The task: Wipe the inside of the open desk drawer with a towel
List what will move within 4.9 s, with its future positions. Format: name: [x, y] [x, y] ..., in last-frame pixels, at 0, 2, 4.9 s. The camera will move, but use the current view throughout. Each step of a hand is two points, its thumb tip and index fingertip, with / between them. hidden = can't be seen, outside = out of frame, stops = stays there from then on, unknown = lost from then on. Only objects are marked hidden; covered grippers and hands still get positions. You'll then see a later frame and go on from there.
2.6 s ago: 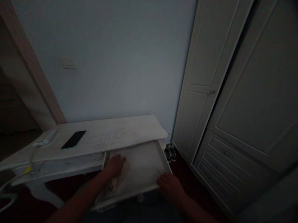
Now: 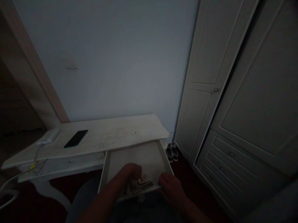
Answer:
beige patterned towel: [138, 184] [149, 179] [146, 158]
left hand: [142, 179]/[141, 174] [151, 180]/[151, 175] [142, 153]/[146, 147]

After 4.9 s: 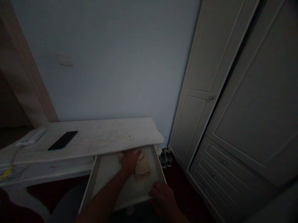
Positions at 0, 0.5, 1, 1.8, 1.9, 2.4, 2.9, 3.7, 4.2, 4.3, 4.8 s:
beige patterned towel: [138, 164] [122, 162] [145, 159] [141, 177] [136, 179] [110, 176] [126, 158] [115, 186] [117, 167] [121, 163] [142, 171]
left hand: [135, 158]/[139, 151] [120, 158]/[118, 153] [143, 157]/[140, 150] [142, 188]/[151, 184] [132, 190]/[143, 187] [117, 169]/[115, 164] [132, 156]/[130, 151] [106, 188]/[114, 187] [117, 161]/[120, 154] [124, 158]/[123, 153] [149, 180]/[153, 170]

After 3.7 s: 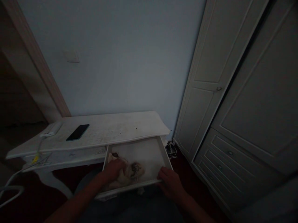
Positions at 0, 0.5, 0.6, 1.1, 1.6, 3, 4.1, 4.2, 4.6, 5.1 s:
beige patterned towel: [127, 172] [127, 156] [130, 153] [150, 159] [120, 171] [126, 171] [124, 165] [127, 167] [132, 167] [134, 165]
left hand: [119, 173]/[125, 173] [127, 150]/[128, 145] [133, 148]/[131, 144] [156, 167]/[160, 159] [120, 171]/[128, 167] [124, 178]/[130, 179] [121, 169]/[130, 158] [123, 174]/[132, 160] [132, 170]/[136, 159] [130, 180]/[136, 158]

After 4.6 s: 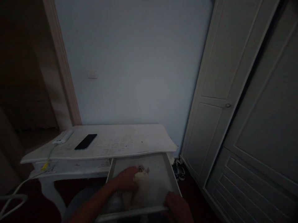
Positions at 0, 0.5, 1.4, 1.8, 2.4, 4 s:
beige patterned towel: [136, 186] [138, 184] [139, 190] [125, 184] [126, 172] [153, 168]
left hand: [135, 190]/[140, 177] [132, 203]/[140, 176] [127, 204]/[138, 181] [106, 200]/[104, 181] [106, 202]/[109, 187] [104, 200]/[108, 183]
right hand: [164, 211]/[165, 206] [163, 210]/[164, 204] [150, 204]/[149, 195] [113, 207]/[114, 184] [117, 179]/[119, 164] [153, 163]/[153, 153]

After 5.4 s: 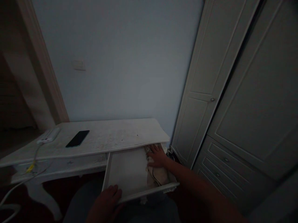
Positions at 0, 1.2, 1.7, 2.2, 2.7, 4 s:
beige patterned towel: [156, 168] [125, 190] [122, 173] [128, 171] [130, 168] [147, 164]
left hand: [119, 202]/[121, 193] [124, 200]/[120, 184] [124, 200]/[121, 186] [120, 201]/[124, 192] stops
right hand: [148, 167]/[147, 155] [112, 193]/[112, 187] [112, 172]/[113, 162] [116, 188]/[112, 180] [113, 171]/[114, 161] [140, 156]/[140, 148]

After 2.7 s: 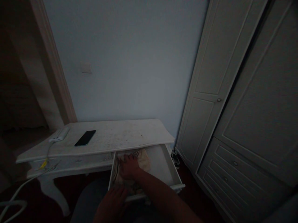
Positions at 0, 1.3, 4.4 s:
beige patterned towel: [135, 168] [152, 165] [145, 175]
right hand: [118, 171]/[119, 160] [144, 156]/[145, 148] [150, 187]/[144, 167]

